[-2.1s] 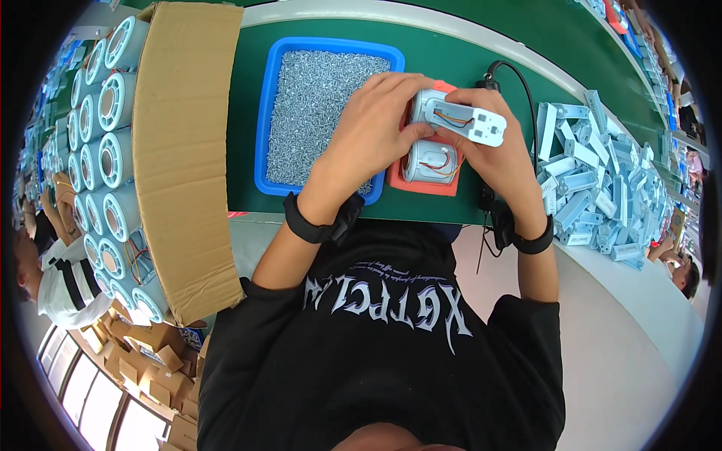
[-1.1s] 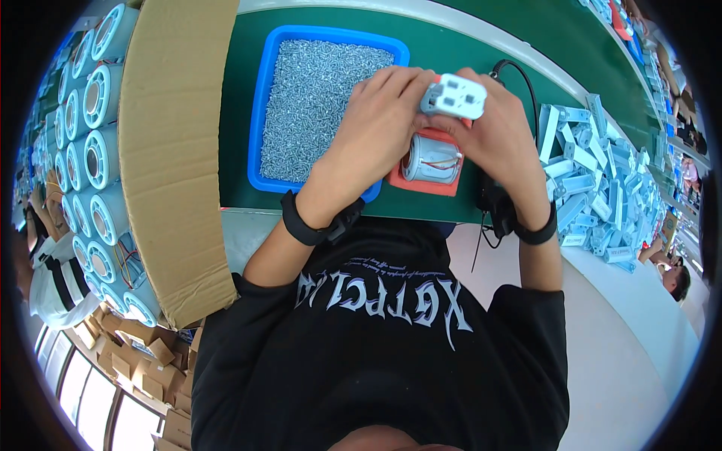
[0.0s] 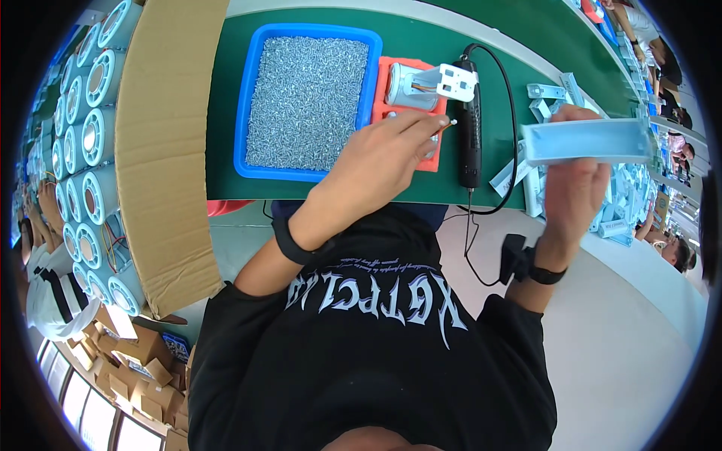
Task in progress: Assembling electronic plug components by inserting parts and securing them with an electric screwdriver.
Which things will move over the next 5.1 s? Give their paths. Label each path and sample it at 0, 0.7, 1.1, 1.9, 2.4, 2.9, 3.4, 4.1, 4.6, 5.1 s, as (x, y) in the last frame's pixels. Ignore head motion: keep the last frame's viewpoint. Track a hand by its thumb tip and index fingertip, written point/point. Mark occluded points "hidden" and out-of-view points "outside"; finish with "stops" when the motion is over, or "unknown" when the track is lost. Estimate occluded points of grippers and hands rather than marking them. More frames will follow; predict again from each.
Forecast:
light blue plastic bracket: (584, 141) (490, 181) (478, 162) (446, 147) (433, 136) (415, 145) (443, 145) stops
black electric screwdriver: (469, 126) (469, 126) (469, 126) (469, 126) (469, 126) (469, 126) (469, 126) (645, 247) (656, 269) (665, 291)
left hand: (426, 150)/(438, 124) (432, 154)/(443, 145) (415, 156)/(424, 137) (411, 150)/(417, 117) (407, 158)/(409, 117) (403, 156)/(406, 119) (367, 148)/(361, 121) (335, 123)/(341, 117) (370, 140)/(378, 131) (398, 142)/(413, 132)
right hand: (574, 141)/(571, 103) (452, 185)/(485, 148) (441, 174)/(468, 131) (422, 160)/(433, 128) (426, 153)/(432, 125) (423, 154)/(425, 127) (468, 132)/(490, 110) unknown

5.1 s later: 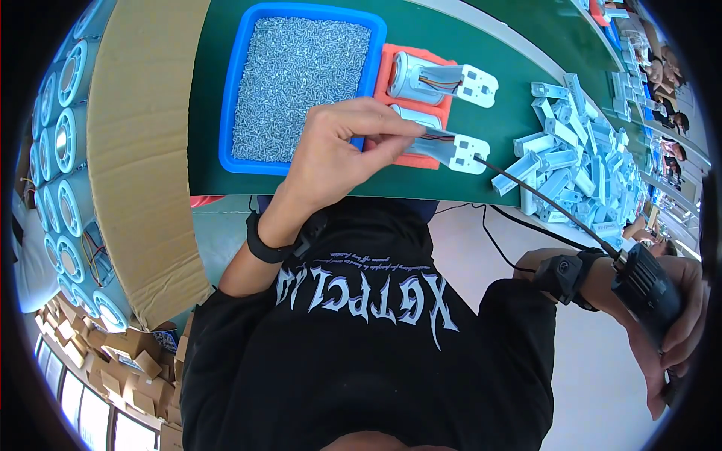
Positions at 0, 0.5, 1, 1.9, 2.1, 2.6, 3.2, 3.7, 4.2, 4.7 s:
black electric screwdriver: (657, 304) (645, 250) (641, 237) (592, 206) (602, 217) (601, 223) (633, 234) (625, 228) (606, 227) (594, 205)
left hand: (398, 137)/(415, 127) (421, 139)/(434, 139) (422, 142)/(434, 131) (340, 122)/(348, 115) (378, 121)/(390, 112) (412, 140)/(412, 127) (417, 142)/(425, 132) (413, 140)/(436, 137) (338, 135)/(343, 123) (338, 117)/(336, 114)

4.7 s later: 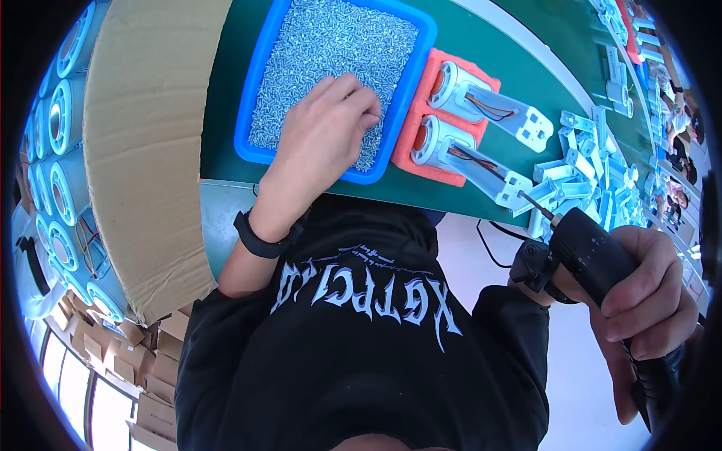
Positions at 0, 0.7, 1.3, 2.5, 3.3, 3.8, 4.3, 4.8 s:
black electric screwdriver: (618, 289) (616, 276) (637, 288) (607, 301) (613, 282) (647, 276) (664, 272) (667, 269)
left hand: (369, 116)/(368, 113) (435, 145)/(447, 137) (441, 155)/(458, 151) (372, 114)/(378, 108) (440, 147)/(450, 139) (461, 115)/(478, 109) (481, 118)/(499, 115) (483, 118)/(504, 114)
right hand: (609, 393)/(636, 347) (616, 396)/(638, 343) (648, 389)/(660, 350) (600, 410)/(620, 362) (631, 367)/(638, 339) unknown

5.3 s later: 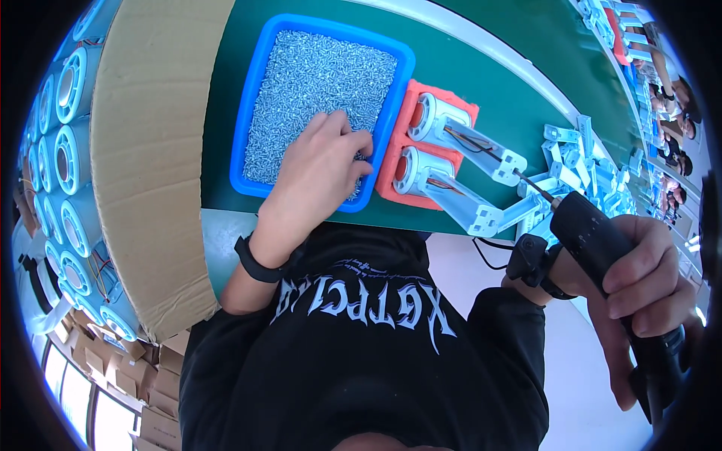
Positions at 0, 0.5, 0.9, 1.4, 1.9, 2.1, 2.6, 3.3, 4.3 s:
black electric screwdriver: (618, 276) (615, 271) (613, 269) (618, 256) (624, 241) (624, 230) (656, 249) (647, 252) (625, 241)
left hand: (359, 165)/(360, 154) (354, 157)/(355, 155) (352, 143)/(355, 138) (443, 134)/(456, 126) (447, 130)/(454, 124) (447, 127)/(450, 125) (435, 135)/(449, 124) (439, 147)/(453, 138) (367, 119)/(358, 116)
right hand: (601, 398)/(641, 335) (595, 400)/(644, 331) (588, 398)/(636, 316) (600, 391)/(643, 306) (621, 371)/(646, 283) (628, 359)/(650, 278) (662, 362)/(680, 296) (654, 378)/(686, 316) (604, 399)/(658, 302)

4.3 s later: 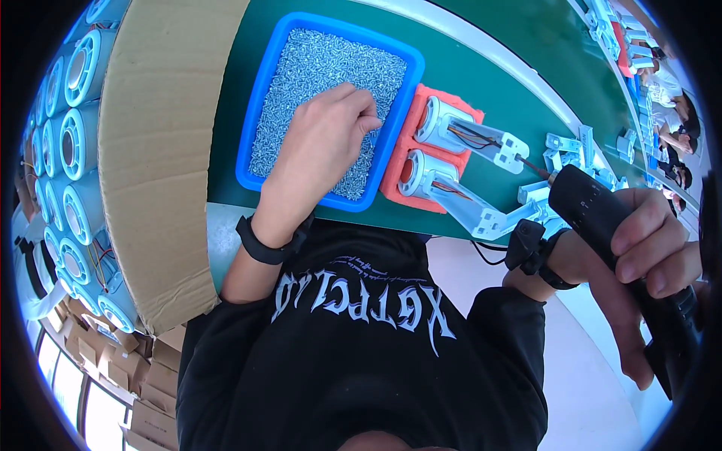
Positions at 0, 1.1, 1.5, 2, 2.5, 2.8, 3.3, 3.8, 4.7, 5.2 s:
black electric screwdriver: (623, 248) (631, 228) (648, 240) (650, 243) (647, 243) (648, 246) (647, 252) (629, 267) (612, 255) (657, 331)
left hand: (377, 120)/(368, 117) (438, 125)/(447, 111) (444, 123)/(456, 113) (450, 129)/(468, 122) (450, 134)/(471, 126) (444, 130)/(462, 123) (446, 136)/(465, 128) (448, 151)/(463, 120) (436, 149)/(460, 121) (441, 151)/(461, 119)
right hand: (600, 400)/(654, 306) (627, 361)/(656, 265) (653, 368)/(699, 286) (667, 360)/(691, 293) (662, 363)/(686, 293) (660, 367)/(684, 296) (659, 370)/(686, 302) (612, 400)/(678, 331) (617, 360)/(661, 319) unknown

